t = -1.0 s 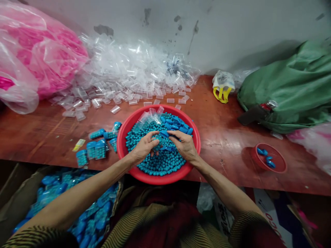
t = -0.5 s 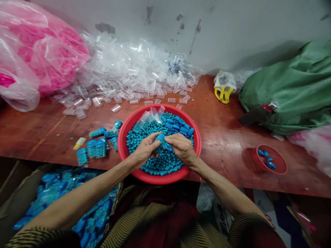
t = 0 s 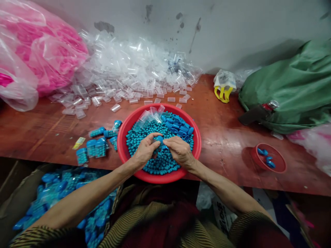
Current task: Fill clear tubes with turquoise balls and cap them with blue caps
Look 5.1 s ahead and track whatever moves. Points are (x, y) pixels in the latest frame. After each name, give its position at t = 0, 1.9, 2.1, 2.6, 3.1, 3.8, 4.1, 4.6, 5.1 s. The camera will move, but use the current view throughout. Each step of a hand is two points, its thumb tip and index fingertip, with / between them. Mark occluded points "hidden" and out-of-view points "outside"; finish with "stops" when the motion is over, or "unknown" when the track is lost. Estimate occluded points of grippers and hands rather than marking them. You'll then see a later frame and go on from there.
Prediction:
clear tube of turquoise balls: (158, 143) (101, 132) (103, 134) (109, 140) stops
blue cap: (159, 140) (103, 129) hidden hidden hidden hidden hidden hidden hidden
clear tube of turquoise balls: hidden hidden hidden hidden (154, 139) (160, 135) (160, 138) (161, 142) (161, 143)
blue cap: hidden hidden hidden (165, 140) (172, 137) (173, 135) (170, 136) (165, 139) (164, 140)
left hand: (164, 141)/(162, 136) (103, 133)/(97, 123) (112, 128)/(107, 119) (144, 128)/(144, 121) (155, 145)/(157, 143) (167, 138)/(166, 137) (166, 140)/(163, 139) (168, 142)/(165, 136) (167, 146)/(165, 135)
right hand: (168, 145)/(160, 145) (172, 141)/(169, 137) (167, 145)/(167, 143) (168, 145)/(165, 142) (179, 142)/(173, 136) (180, 136)/(177, 130) (176, 140)/(169, 134) (170, 142)/(165, 140) (168, 143)/(165, 145)

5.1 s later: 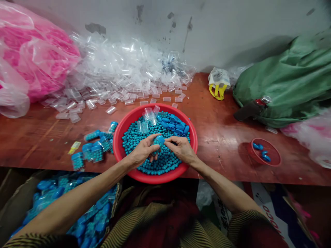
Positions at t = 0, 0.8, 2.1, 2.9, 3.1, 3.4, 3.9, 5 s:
left hand: (163, 146)/(161, 135) (165, 147)/(165, 140) (162, 143)/(159, 139) (127, 130)/(127, 128) (147, 128)/(143, 125) (149, 135)/(150, 128) (142, 133)/(141, 133) (168, 137)/(166, 138)
right hand: (165, 143)/(162, 145) (166, 149)/(162, 150) (150, 158)/(153, 135) (163, 140)/(161, 139) (163, 127)/(165, 125) (162, 130)/(163, 127) (169, 134)/(167, 128) (179, 133)/(177, 130)

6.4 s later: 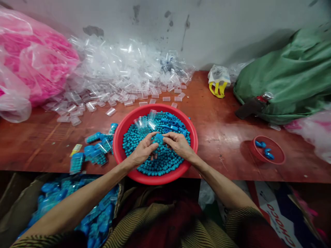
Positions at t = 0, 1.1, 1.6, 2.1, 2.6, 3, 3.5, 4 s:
clear tube of turquoise balls: (158, 141) (154, 145) stops
blue cap: (160, 137) (157, 140) (157, 142) (156, 143) stops
left hand: (162, 143)/(160, 134) (159, 144)/(160, 136) (159, 148)/(160, 139) (158, 149)/(159, 137) (157, 148)/(157, 136) (158, 149)/(158, 136) (158, 150)/(158, 138) (158, 147)/(157, 140)
right hand: (163, 139)/(159, 139) (164, 147)/(157, 145) (162, 145)/(159, 143) (161, 146)/(158, 146) (163, 144)/(158, 143) (162, 145)/(157, 144) (161, 146)/(157, 146) (160, 147)/(157, 148)

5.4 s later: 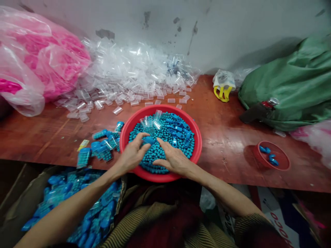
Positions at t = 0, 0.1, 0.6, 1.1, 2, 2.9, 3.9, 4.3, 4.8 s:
clear tube of turquoise balls: (147, 143) (128, 139) hidden hidden hidden hidden hidden hidden hidden
blue cap: (148, 140) (130, 136) hidden hidden hidden hidden hidden hidden hidden
clear tube of turquoise balls: hidden hidden hidden hidden (164, 137) (155, 145) (164, 140) stops
blue cap: hidden hidden hidden hidden hidden hidden (174, 132) (174, 140) (167, 138)
left hand: (148, 144)/(148, 137) (132, 140)/(131, 132) (147, 133)/(144, 128) (156, 141)/(158, 140) (170, 140)/(170, 139) (152, 149)/(156, 144) (170, 142)/(166, 139) (167, 144)/(162, 142) (170, 145)/(168, 139)
right hand: (156, 159)/(157, 140) (163, 151)/(161, 140) (179, 136)/(176, 134) (174, 143)/(172, 145) (175, 134)/(175, 128) (175, 134)/(172, 129) (175, 136)/(172, 131) (176, 142)/(170, 137) (170, 140)/(166, 141)

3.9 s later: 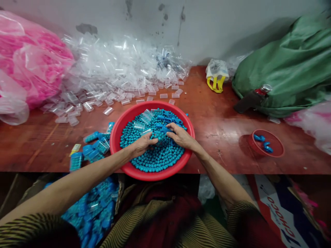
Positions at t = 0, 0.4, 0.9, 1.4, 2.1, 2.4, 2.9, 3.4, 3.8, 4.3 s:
blue cap: (165, 130) (167, 137) (159, 136) (157, 139) (154, 138) (153, 140) (153, 139) hidden hidden hidden
right hand: (167, 133)/(164, 128) (169, 139)/(163, 134) (162, 138)/(158, 139) (162, 142)/(158, 146) (159, 137)/(157, 125) (150, 160)/(151, 128) (151, 156)/(152, 126) (165, 136)/(165, 133) (164, 135)/(164, 134) (165, 133)/(165, 129)

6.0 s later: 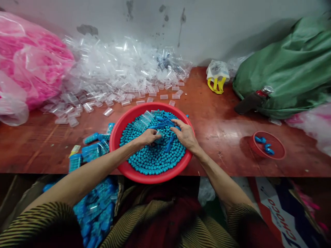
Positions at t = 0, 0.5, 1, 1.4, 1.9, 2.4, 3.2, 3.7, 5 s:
clear tube of turquoise balls: (158, 135) (164, 132) (157, 138) (158, 138) (157, 140) (156, 138) (153, 140) hidden hidden
blue cap: hidden (172, 121) (164, 135) (162, 135) (159, 137) (157, 135) (153, 138) hidden hidden
left hand: (164, 138)/(161, 138) (168, 134)/(166, 134) (163, 139)/(161, 139) (163, 139)/(162, 130) (163, 139)/(162, 133) (160, 140)/(159, 129) (159, 139)/(158, 137) unknown
right hand: (171, 128)/(170, 122) (175, 124)/(171, 121) (170, 136)/(168, 138) (165, 134)/(164, 137) (165, 141)/(161, 143) (160, 137)/(157, 127) (150, 154)/(150, 133) (169, 138)/(164, 139) (168, 138)/(166, 138)

